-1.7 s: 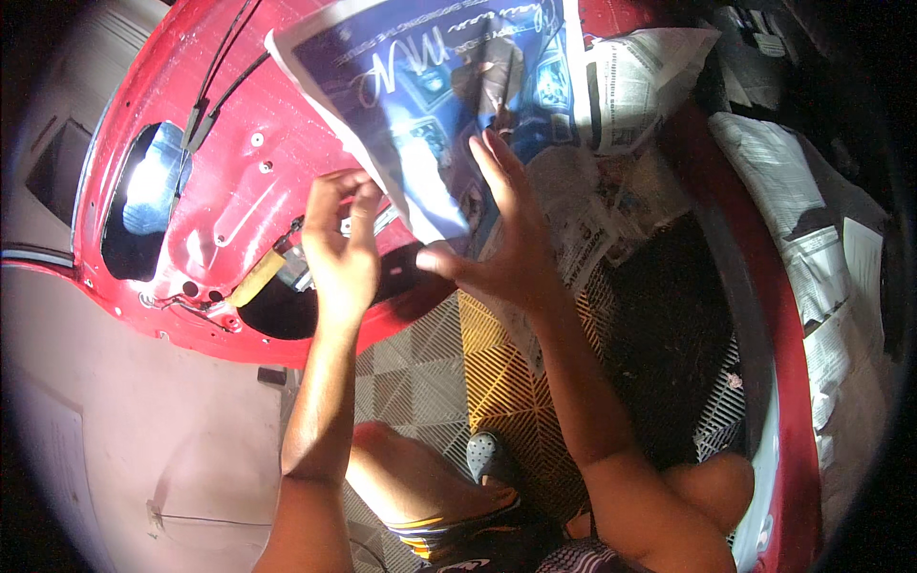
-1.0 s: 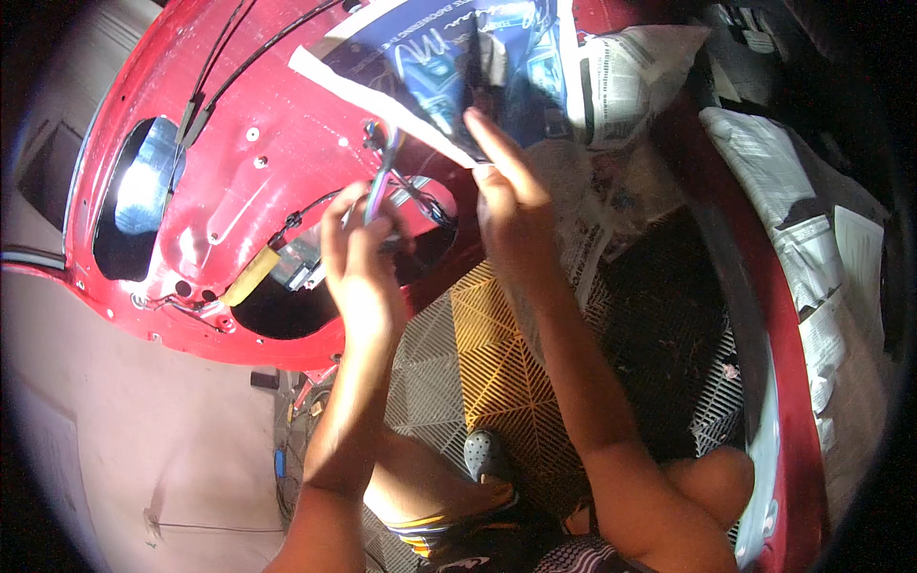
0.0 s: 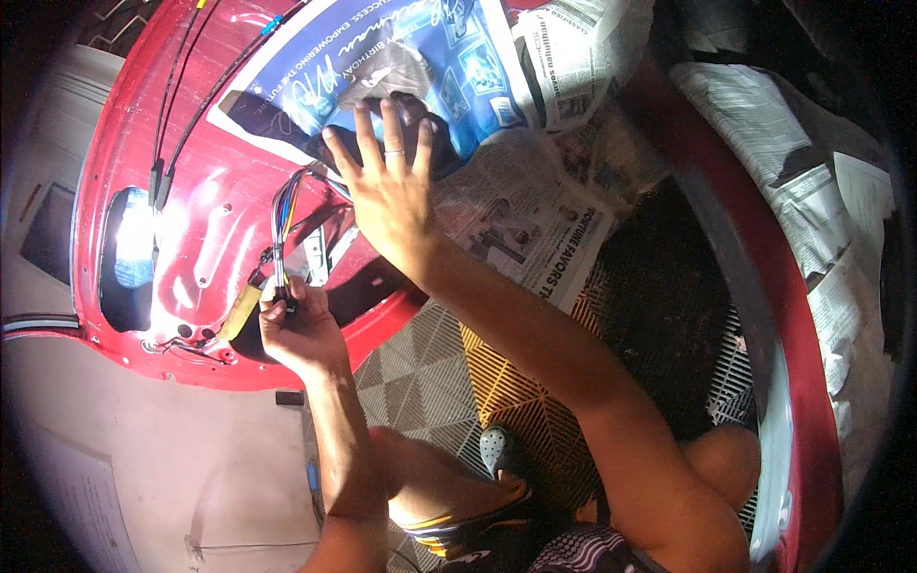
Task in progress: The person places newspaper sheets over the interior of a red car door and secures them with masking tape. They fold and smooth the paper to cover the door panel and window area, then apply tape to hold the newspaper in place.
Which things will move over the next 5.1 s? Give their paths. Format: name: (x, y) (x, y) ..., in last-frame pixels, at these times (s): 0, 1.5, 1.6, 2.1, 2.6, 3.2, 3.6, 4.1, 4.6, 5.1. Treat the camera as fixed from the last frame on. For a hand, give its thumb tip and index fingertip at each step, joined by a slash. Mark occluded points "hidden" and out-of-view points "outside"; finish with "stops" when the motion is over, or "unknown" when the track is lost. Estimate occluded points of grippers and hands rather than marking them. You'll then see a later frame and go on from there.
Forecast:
newspaper sheet with large blue birthday ad: (415, 143) (406, 153) (423, 137) (424, 145) (419, 151) (415, 150) (458, 147) (473, 136) (481, 133) (443, 158)
multicolored wire harness with black connector: (281, 236) (347, 180) stops
left hand: (280, 305)/(278, 285) (457, 317)/(463, 275) (455, 317)/(458, 276) (469, 332)/(459, 300) (475, 338)/(467, 299) (476, 337)/(472, 303) (511, 345)/(509, 316) (550, 367)/(560, 330) (562, 373)/(572, 337) (568, 383)/(577, 364)
right hand: (338, 178)/(328, 135) (511, 227)/(538, 216) (521, 216)/(530, 210) (553, 206)/(557, 217) (579, 208)/(598, 230) (538, 162)/(548, 158) (573, 175)/(581, 168) (435, 14)/outside outside (491, 389)/(477, 361)

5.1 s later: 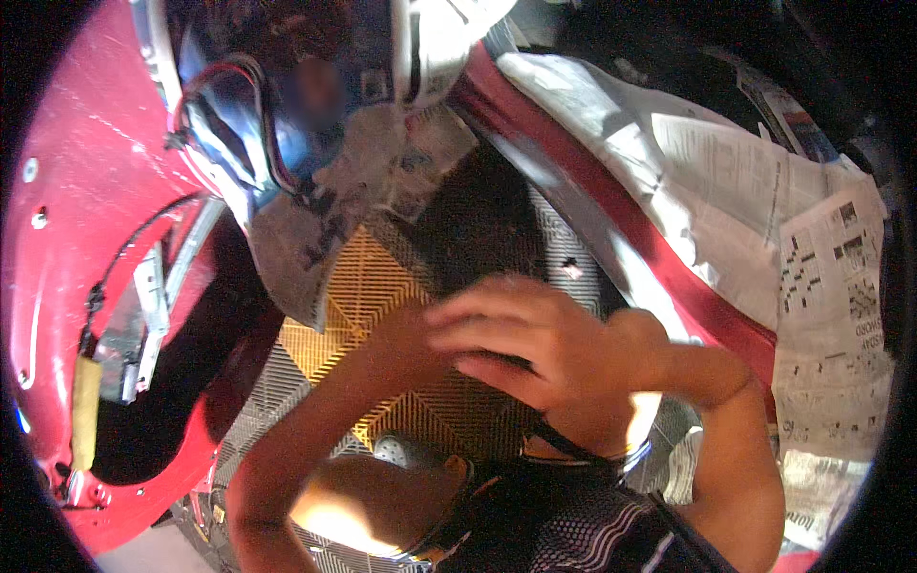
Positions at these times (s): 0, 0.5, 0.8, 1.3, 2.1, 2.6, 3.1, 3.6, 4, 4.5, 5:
left hand: (475, 344)/(471, 326) (515, 215)/(500, 222) (507, 228)/(504, 234) (493, 232)/(492, 234) (496, 71)/(505, 71) (492, 67)/(497, 70) (477, 134)/(484, 128) (495, 224)/(499, 240) (495, 235)/(497, 231) (596, 235)/(577, 187) (615, 305)/(609, 284)
right hand: (463, 359)/(437, 337) (606, 442)/(579, 436) (718, 435)/(697, 424) (650, 413)/(660, 405) (592, 449)/(574, 411) (609, 444)/(588, 407) (604, 444)/(591, 408) (578, 455)/(564, 414) (591, 464)/(583, 419) (579, 484)/(579, 442) (575, 481)/(575, 435)

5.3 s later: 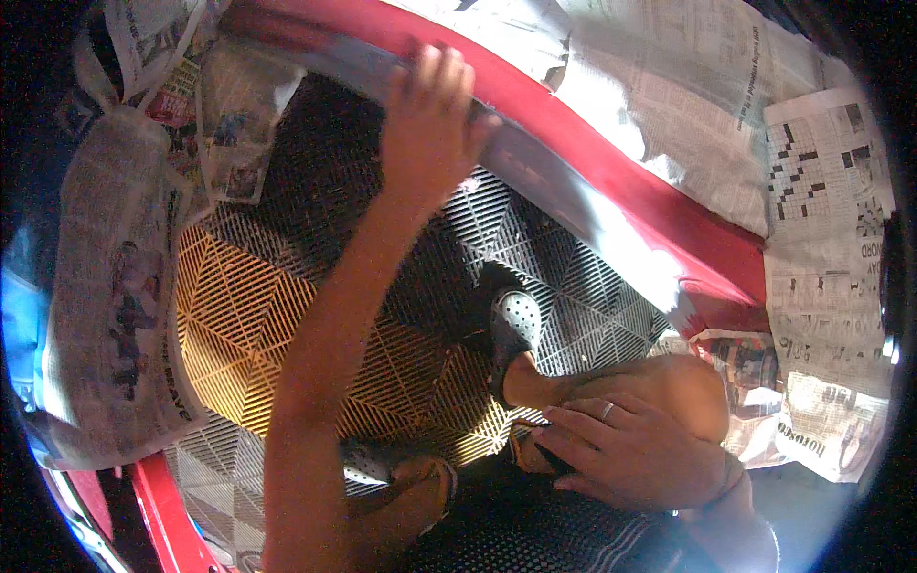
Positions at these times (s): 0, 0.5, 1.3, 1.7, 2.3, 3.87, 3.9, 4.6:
roll of masking tape: hidden hidden hidden hidden hidden (630, 527) (627, 534) outside
newspaper sheet with blue and orange ad: hidden hidden (768, 19) (768, 19) (768, 19) (768, 19) (768, 19) (716, 44)
left hand: (497, 125)/(474, 68) (516, 186)/(506, 131) (464, 335)/(453, 339) (350, 511)/(336, 509) outside unknown
right hand: (559, 487)/(540, 435) (555, 491)/(533, 442) (484, 405)/(486, 383) (562, 457)/(563, 445) (698, 540)/(688, 536) unknown

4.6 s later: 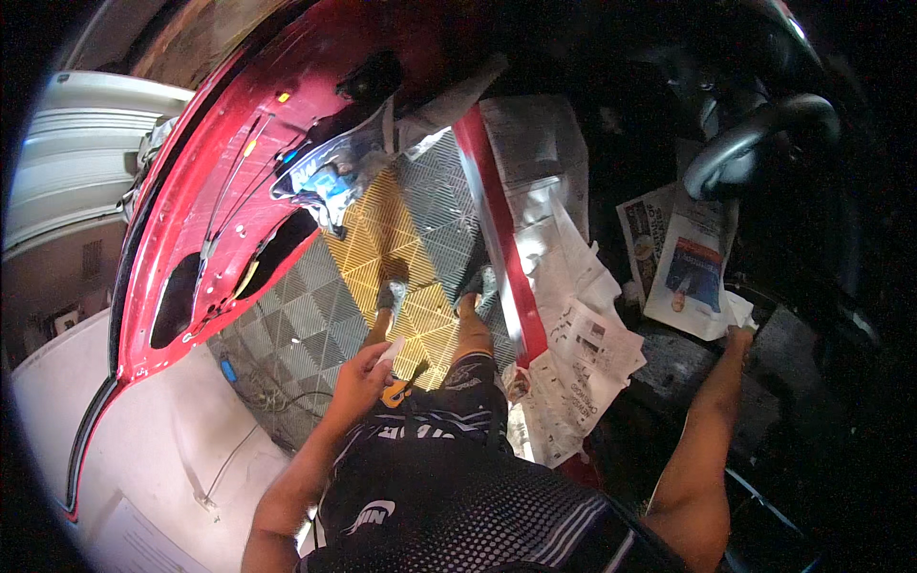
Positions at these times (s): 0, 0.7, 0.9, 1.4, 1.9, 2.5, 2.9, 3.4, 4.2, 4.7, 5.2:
roll of masking tape: (388, 354) (401, 294) (518, 243) hidden hidden hidden hidden hidden (511, 386) (505, 432) (509, 442)
newspaper sheet with blue and orange ad: (695, 272) (747, 275) (772, 308) (497, 285) (283, 208) (656, 284) (696, 269) (707, 265) (696, 216) stops
newspaper sheet with text and photos: hidden hidden hidden hidden (609, 387) (506, 552) (482, 553) (508, 555) outside outside outside
left hand: (388, 362)/(390, 346) (429, 321)/(430, 287) (581, 383)/(597, 304) (402, 302)/(425, 285) (133, 262)/(158, 231) (785, 351)/(770, 325) (790, 287)/(777, 263) (760, 324)/(757, 308) (423, 552)/(436, 558) (449, 567)/(451, 566) outside/(448, 571)
right hand: (739, 310)/(744, 316) (804, 324)/(796, 312) (784, 345)/(782, 305) (656, 389)/(659, 369) (668, 511)/(670, 501) outside outside outside outside outside outside

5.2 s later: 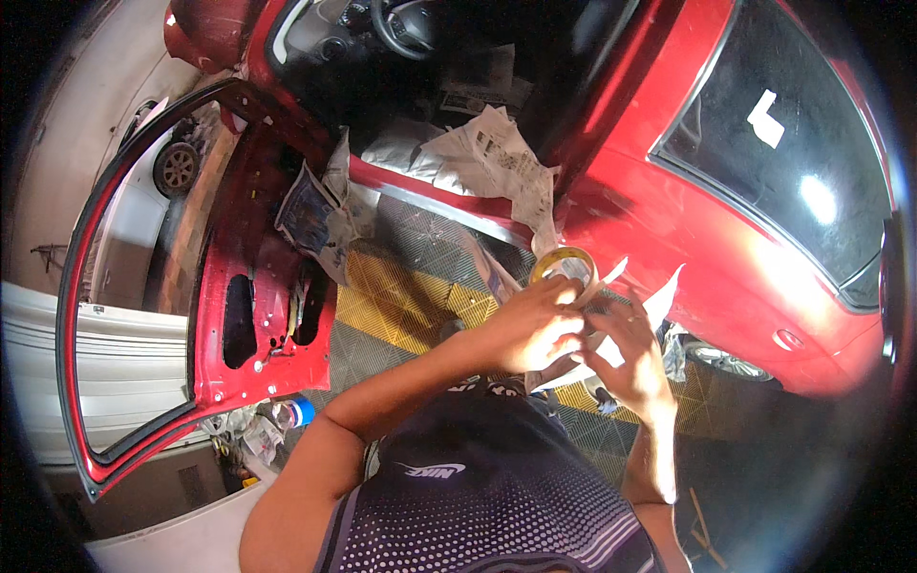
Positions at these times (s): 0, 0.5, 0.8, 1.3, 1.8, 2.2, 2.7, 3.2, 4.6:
roll of masking tape: (565, 275) (478, 218) (458, 204) (467, 217) (427, 214) (434, 214) (422, 214) (454, 239) (434, 216)
newspaper sheet with text and photos: (587, 344) (519, 311) (471, 303) (449, 290) (487, 233) (470, 282) (461, 282) (485, 279) (464, 274)
left hand: (576, 343)/(572, 335) (482, 277)/(487, 273) (455, 271)/(464, 266) (448, 270)/(455, 269) (458, 274)/(454, 257) (436, 285)/(442, 275) (414, 270)/(427, 259) (453, 311)/(461, 295) (429, 244)/(444, 232)
right hand: (586, 353)/(594, 322) (512, 287)/(514, 276) (470, 279)/(477, 267) (461, 278)/(469, 272) (533, 239)/(546, 231) (532, 281)/(525, 270) (520, 288)/(516, 278) (489, 309)/(492, 302) (500, 294)/(498, 285)

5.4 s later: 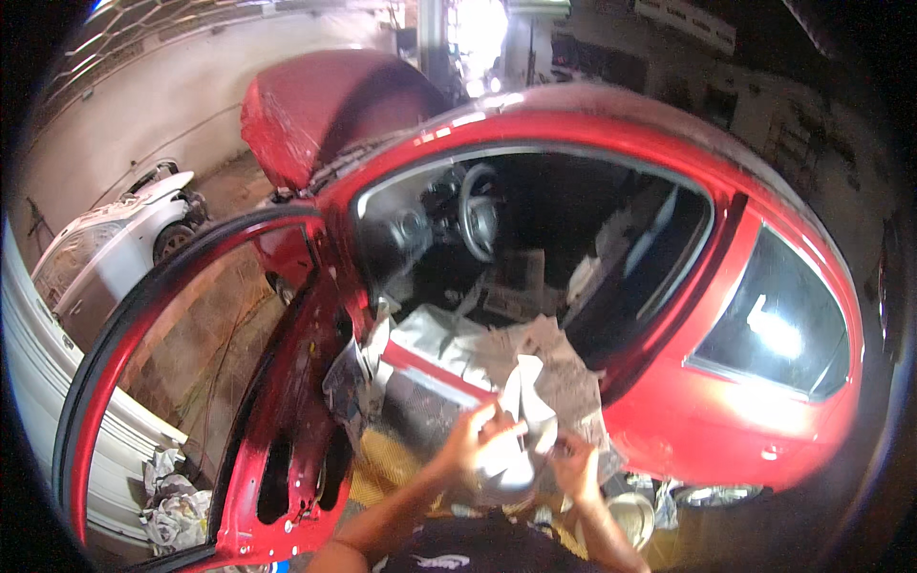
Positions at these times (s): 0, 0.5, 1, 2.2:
roll of masking tape: (491, 415) (451, 334) (491, 339) (456, 420)
newspaper sheet with text and photos: (527, 423) (517, 409) (518, 415) (486, 461)
left hand: (513, 426)/(509, 419) (486, 374)/(492, 354) (507, 378)/(510, 373) (459, 448)/(453, 443)
right hand: (535, 445)/(548, 436) (599, 389)/(596, 380) (534, 397)/(540, 373) (545, 439)/(557, 429)

